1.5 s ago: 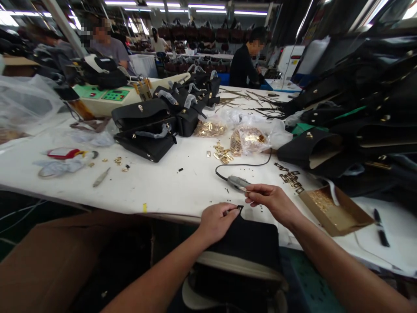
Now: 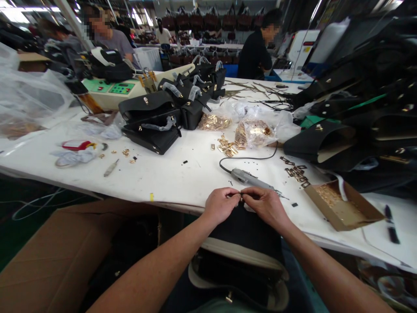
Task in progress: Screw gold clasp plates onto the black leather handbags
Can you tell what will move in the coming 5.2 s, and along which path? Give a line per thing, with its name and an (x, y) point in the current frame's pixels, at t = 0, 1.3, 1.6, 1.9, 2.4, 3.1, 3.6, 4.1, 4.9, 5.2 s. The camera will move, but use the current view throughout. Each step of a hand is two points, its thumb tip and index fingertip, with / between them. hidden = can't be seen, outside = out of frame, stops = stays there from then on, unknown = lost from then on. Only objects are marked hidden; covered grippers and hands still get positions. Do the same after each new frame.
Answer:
black leather handbag: (240, 243) (239, 245) (239, 246) (240, 246) (239, 246) (239, 245) (240, 247) (241, 246) (246, 235) (244, 232)
left hand: (238, 196)/(240, 197) (241, 204)/(242, 200) (238, 206)/(242, 201) (238, 206)/(243, 203) (239, 206)/(243, 205) (238, 206)/(241, 204) (238, 203)/(240, 197) (240, 213)/(242, 211) (238, 211)/(245, 206) (238, 212)/(245, 206)
right hand: (244, 196)/(239, 196) (248, 205)/(245, 189) (248, 205)/(245, 188) (247, 206)/(244, 189) (245, 206)/(242, 194) (249, 198)/(242, 195) (246, 197)/(242, 198) (245, 196)/(242, 196) (254, 191)/(250, 187) (299, 175)/(292, 169)

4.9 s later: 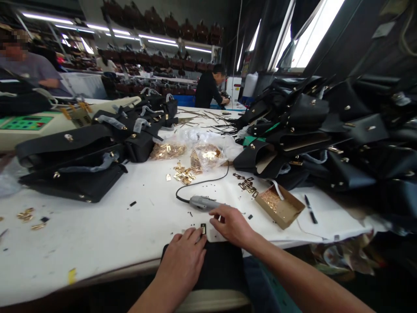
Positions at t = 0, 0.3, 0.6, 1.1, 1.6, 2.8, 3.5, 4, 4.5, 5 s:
black leather handbag: (212, 276) (210, 274) (207, 277) (205, 297) (208, 294) (208, 289) (208, 286) (209, 287) (208, 274) (210, 276)
gray electric screwdriver: (208, 204) (208, 204) (208, 204) (208, 204) (208, 204) (208, 204) (208, 204) (208, 204) (210, 205) (263, 175)
gold clasp plate: hidden (242, 185) (242, 187) (221, 213) (204, 235) (203, 233) stops
right hand: (213, 219)/(209, 215) (248, 190)/(243, 185) (251, 193)/(246, 191) (223, 207)/(224, 208) (204, 225)/(203, 228) (205, 225)/(204, 229) (207, 223)/(206, 228) (205, 223)/(205, 228) (211, 209)/(210, 201) (255, 167)/(257, 172)

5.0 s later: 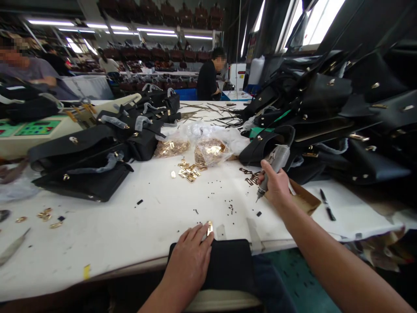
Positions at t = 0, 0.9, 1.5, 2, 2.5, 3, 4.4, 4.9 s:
black leather handbag: (217, 276) (216, 277) (219, 294) stops
gray electric screwdriver: (272, 170) (266, 169) (223, 197) (223, 199) (222, 200) (223, 200) (224, 199) (227, 197)
left hand: (206, 246)/(215, 235) (208, 245)/(216, 234) (217, 250)/(216, 238) (215, 248)/(216, 237) (216, 249)/(216, 238) (217, 249)/(216, 238) (218, 250)/(217, 237) (220, 253)/(217, 237)
right hand: (263, 162)/(265, 167) (254, 162)/(258, 169) (210, 192)/(217, 200) (209, 194)/(215, 201) (208, 195)/(214, 203) (209, 196)/(216, 202) (211, 195)/(217, 204) (215, 192)/(220, 202)

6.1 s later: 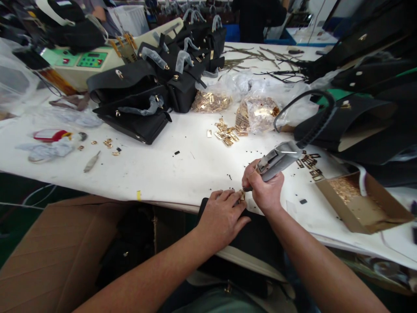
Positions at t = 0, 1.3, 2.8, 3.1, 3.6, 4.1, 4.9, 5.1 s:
black leather handbag: (242, 250) (239, 252) (243, 240) (243, 250) stops
gray electric screwdriver: (271, 167) (317, 162) (354, 147) (301, 165) (276, 171) (278, 171) (273, 169) (270, 169)
left hand: (250, 220)/(247, 205) (243, 212)/(244, 209) (240, 207)/(245, 204) (247, 216)/(246, 207) stops
right hand: (246, 167)/(248, 179) (289, 161)/(282, 173) (333, 135)/(331, 149) (287, 156)/(284, 169) (259, 164)/(258, 179) (262, 164)/(260, 178) (254, 165)/(254, 177) (250, 167)/(250, 177)

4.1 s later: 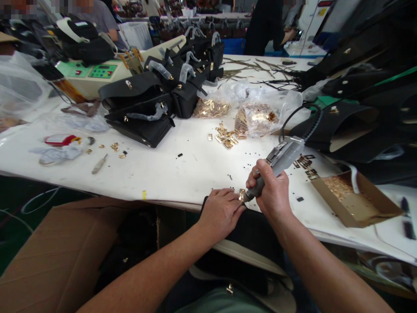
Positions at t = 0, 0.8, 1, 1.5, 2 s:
gray electric screwdriver: (273, 167) (269, 165) (267, 165) (251, 171) (249, 167)
right hand: (259, 161)/(258, 174) (252, 162)/(253, 173) (249, 164)/(249, 174) (230, 178)/(239, 185) (231, 175)/(238, 184)

